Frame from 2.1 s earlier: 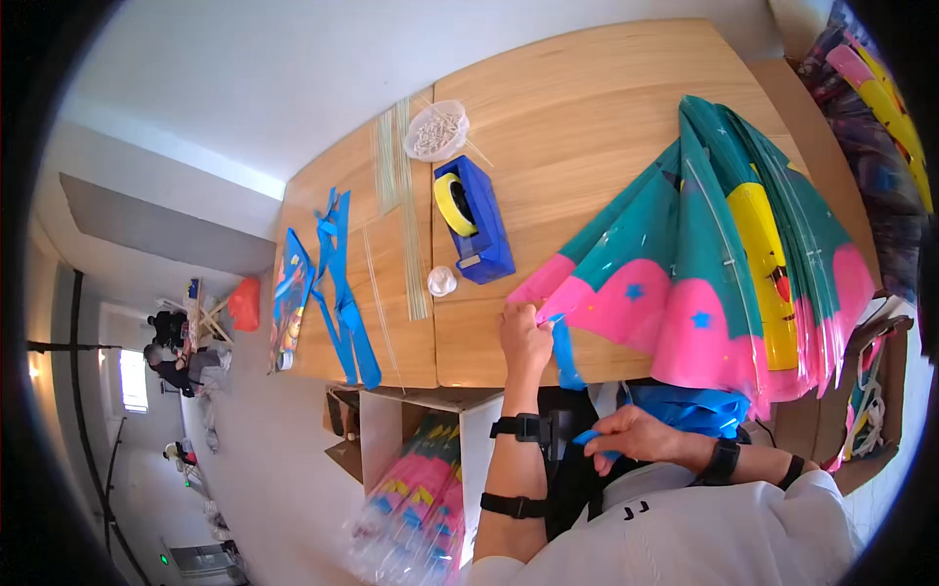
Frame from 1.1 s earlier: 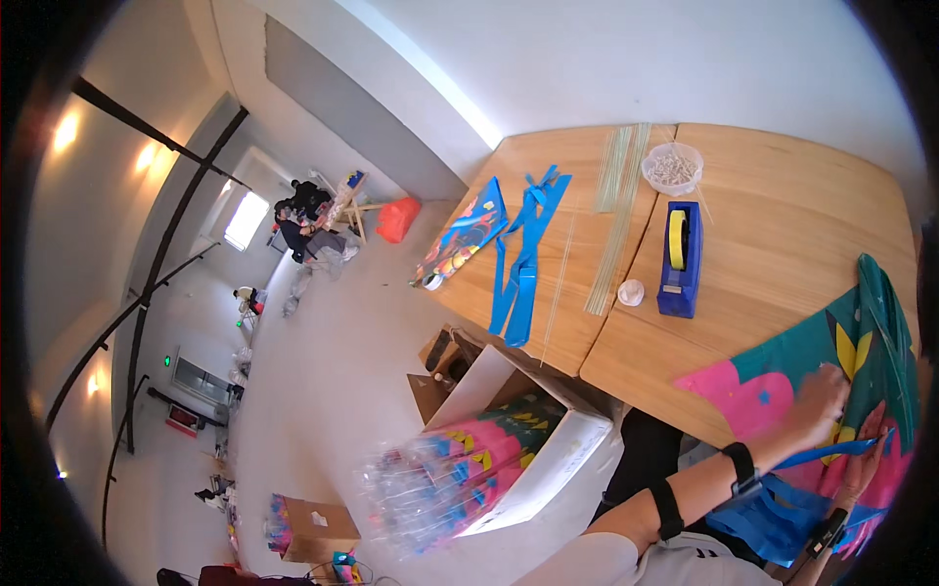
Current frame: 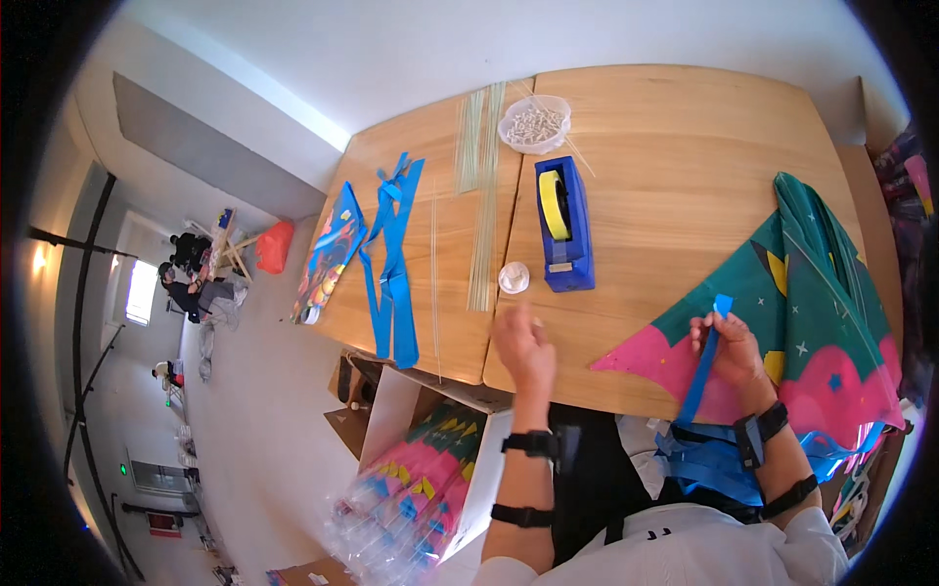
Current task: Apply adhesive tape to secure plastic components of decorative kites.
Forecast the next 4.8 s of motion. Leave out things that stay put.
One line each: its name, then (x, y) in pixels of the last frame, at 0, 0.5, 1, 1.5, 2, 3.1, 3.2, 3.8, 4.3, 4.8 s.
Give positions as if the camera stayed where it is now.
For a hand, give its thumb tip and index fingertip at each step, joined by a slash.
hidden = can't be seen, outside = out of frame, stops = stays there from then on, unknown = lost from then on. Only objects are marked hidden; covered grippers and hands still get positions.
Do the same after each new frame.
blue ribbon kite tail: (706, 359) (667, 370) (652, 375) (640, 379) (637, 382) (620, 377) (621, 377) (623, 381) stops
left hand: (539, 324)/(529, 300) (520, 295)/(516, 278) (546, 304)/(542, 310) (630, 381)/(630, 377) (620, 380)/(616, 387) (613, 377)/(605, 379) (612, 377)/(603, 377) (612, 396)/(619, 367) (529, 258)/(529, 260) (540, 251)/(535, 253)
right hand: (718, 315)/(710, 324) (665, 338)/(657, 346) (657, 352)/(648, 356) (639, 368)/(624, 367) (640, 372)/(628, 378) (636, 412)/(638, 398) stops

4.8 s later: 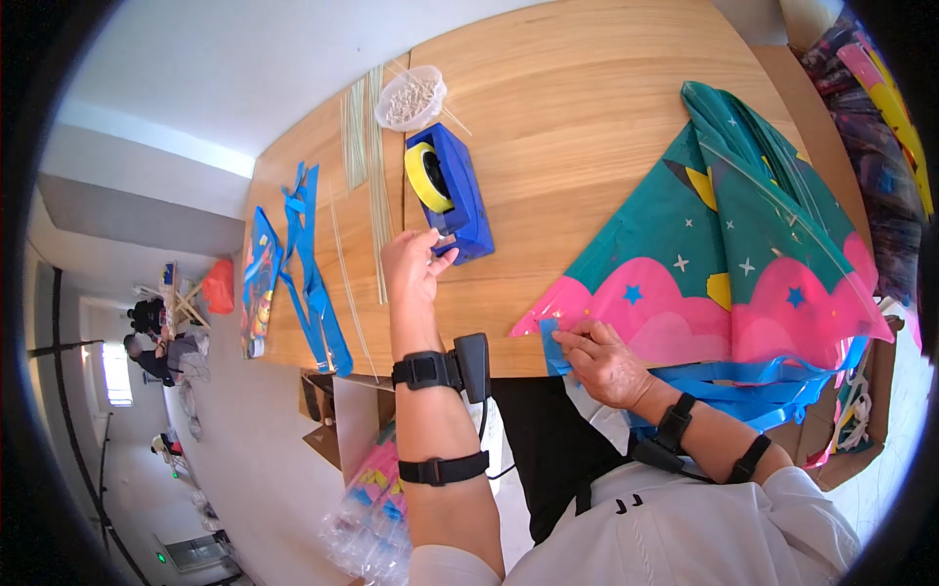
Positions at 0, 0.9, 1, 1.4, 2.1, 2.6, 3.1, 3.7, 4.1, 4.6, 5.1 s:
stack of green and pink Pikachu kites: (722, 245) (722, 245) (722, 245) (722, 245) (727, 251) (740, 256) (768, 267) (790, 260) (820, 308) (768, 289) (778, 277)
blue ribbon kite tail: (553, 346) (554, 346) (554, 345) (554, 346) (553, 347) (661, 382) (731, 437) (807, 503) (777, 464) (781, 485) (765, 479)
left hand: (435, 229)/(429, 232) (517, 295)/(512, 297) (538, 315)/(534, 316) (548, 318)/(545, 319) (550, 309)/(521, 321) (546, 317)/(520, 313) (528, 300)/(513, 283) (846, 333)/(805, 314) (650, 349)/(643, 333) (718, 426)/(728, 403) (562, 307)/(531, 277)
right hand: (578, 370)/(571, 353) (580, 371)/(575, 353) (579, 371)/(574, 353) (578, 369)/(572, 351) (577, 372)/(571, 354) (668, 389)/(663, 409) (835, 420)/(828, 428) (846, 494)/(830, 508) (821, 445)/(811, 456) (823, 486)/(810, 498) (816, 459)/(806, 473)

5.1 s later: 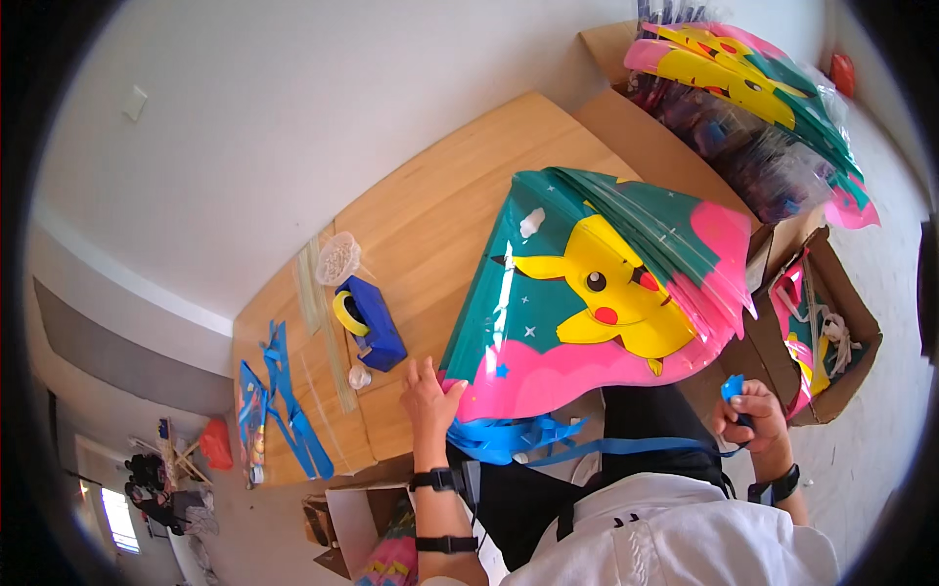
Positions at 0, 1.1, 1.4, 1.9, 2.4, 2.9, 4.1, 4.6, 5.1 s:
stack of green and pink Pikachu kites: (594, 286) (543, 319) (539, 316) (556, 314) (557, 316) (561, 315) (562, 302) (565, 300) (561, 311)
blue ribbon kite tail: (690, 444) (710, 401) (679, 385) (674, 401) (684, 401) (676, 410) (695, 250) (724, 284) (706, 259)
left hand: (460, 382)/(432, 368) (363, 366)/(359, 355) (388, 345)/(382, 355) (520, 362)/(505, 363) (557, 306)/(536, 289) (567, 272)/(581, 285) (466, 368)/(459, 361) (440, 376)/(435, 363) (435, 379)/(430, 366)
right hand: (739, 398)/(737, 416) (717, 394)/(716, 410) (676, 378)/(663, 386) (669, 399)/(662, 412) (681, 399)/(675, 414) (674, 407)/(668, 419) (701, 213)/(694, 213) (726, 274)/(716, 283) (706, 243)/(693, 247)

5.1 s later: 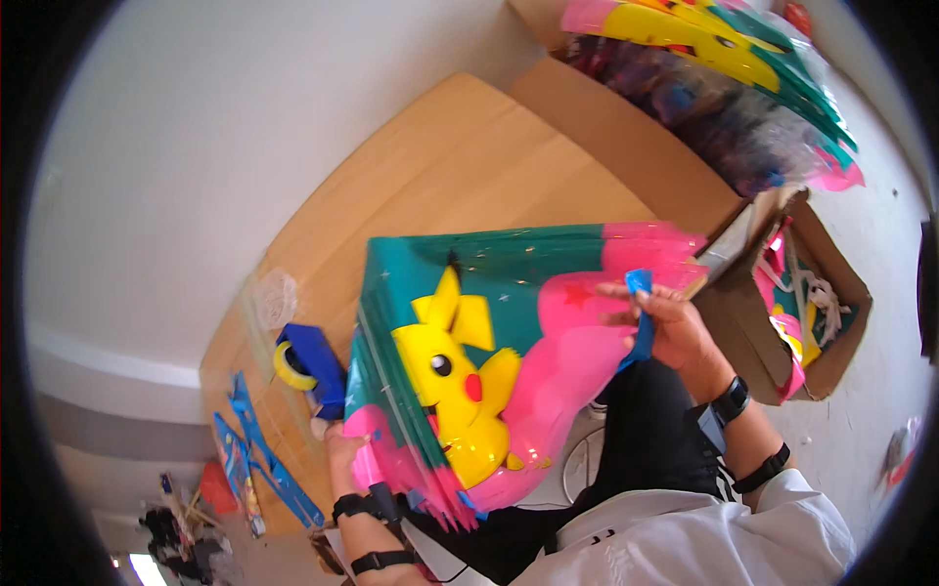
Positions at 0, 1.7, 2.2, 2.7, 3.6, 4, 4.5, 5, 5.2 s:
stack of green and pink Pikachu kites: (484, 352) (501, 345) (501, 345) (501, 345) (501, 345) (501, 345) (501, 345) (508, 338) (478, 345)
blue ribbon kite tail: (641, 315) (598, 381) (634, 373) (651, 339) (607, 394) (611, 391) (619, 380) (617, 438) (663, 430)
blue tape dispenser with yellow roll: (310, 369) (446, 170) (555, 161) (569, 158) stops
small white round container: (320, 426) (320, 426) (320, 426) (320, 426) (350, 409) (449, 243) (544, 188) stops
left hand: (369, 438)/(363, 426) (459, 142)/(407, 119) (579, 150)/(531, 108) (391, 337)/(373, 317) (345, 420)/(327, 409) (431, 274)/(406, 242) (465, 254)/(441, 222) (388, 414)/(377, 408) (360, 413)/(352, 410)
right hand: (643, 292)/(624, 296) (597, 376)/(571, 381) (635, 367)/(609, 370) (653, 330)/(647, 352) (610, 367)/(606, 388) (608, 376)/(597, 390) (626, 364)/(621, 383) (622, 428)/(606, 436) (665, 422)/(647, 430)

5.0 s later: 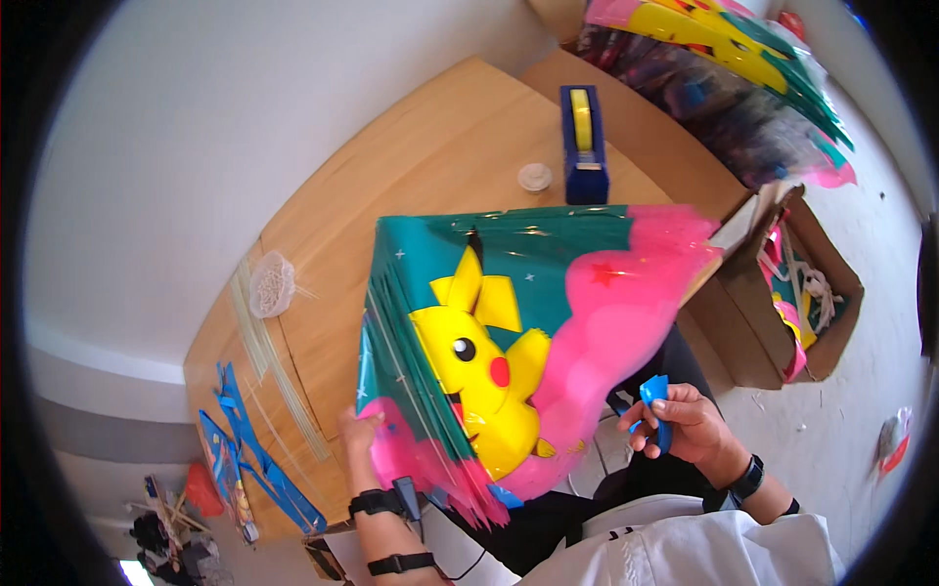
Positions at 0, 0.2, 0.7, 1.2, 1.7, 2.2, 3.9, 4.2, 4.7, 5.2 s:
stack of green and pink Pikachu kites: (506, 337) (474, 345) (475, 348) (492, 351) (501, 342) stops
blue ribbon kite tail: (659, 410) (703, 397) (683, 309) (690, 309) (681, 328) (674, 337) (677, 318) (674, 310) (671, 305) (662, 306)
left hand: (382, 417)/(368, 410) (351, 415)/(341, 412) (341, 418)/(327, 412) (543, 335)/(534, 299) (612, 280)/(608, 269) (588, 185)/(569, 161) (668, 309)/(664, 319) (667, 303)/(663, 312) (656, 298)/(653, 303) (645, 300)/(638, 304)
right hand: (663, 399)/(648, 409) (703, 389)/(686, 399) (672, 270)/(652, 271) (691, 261)/(683, 271) (677, 322)/(677, 335) (670, 335)/(671, 345) (674, 318)/(665, 330) (672, 311)/(663, 319) (673, 306)/(662, 307) (676, 304)/(670, 300)

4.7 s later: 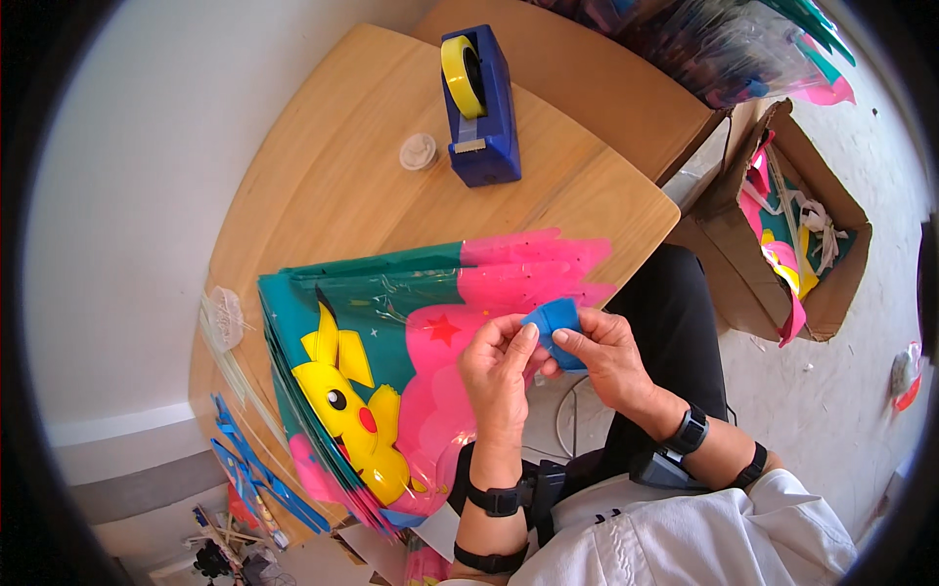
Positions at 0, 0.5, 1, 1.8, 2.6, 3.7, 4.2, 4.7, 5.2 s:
stack of green and pink Pikachu kites: (396, 359) (396, 359) (396, 359) (396, 359) (396, 359) (399, 365) (406, 347) (409, 339) (414, 358)
blue ribbon kite tail: (556, 328) (547, 326) (557, 311) (536, 308) (543, 311) (547, 304) (551, 292) (557, 276) (539, 278)
left hand: (530, 323)/(528, 329) (525, 317)/(514, 324) (523, 298)/(514, 303) (517, 303)/(514, 285) (533, 330)/(529, 286) (407, 356)/(388, 334) (323, 419)/(285, 413) (326, 413)/(315, 412) (340, 433)/(331, 433)
right hand: (557, 332)/(543, 331) (564, 327)/(557, 319) (570, 283)/(557, 266) (566, 341)/(564, 320) (569, 341)/(572, 325) (579, 326)/(573, 311) (577, 305)/(568, 298) (578, 290)/(571, 284) (563, 286)/(564, 285)

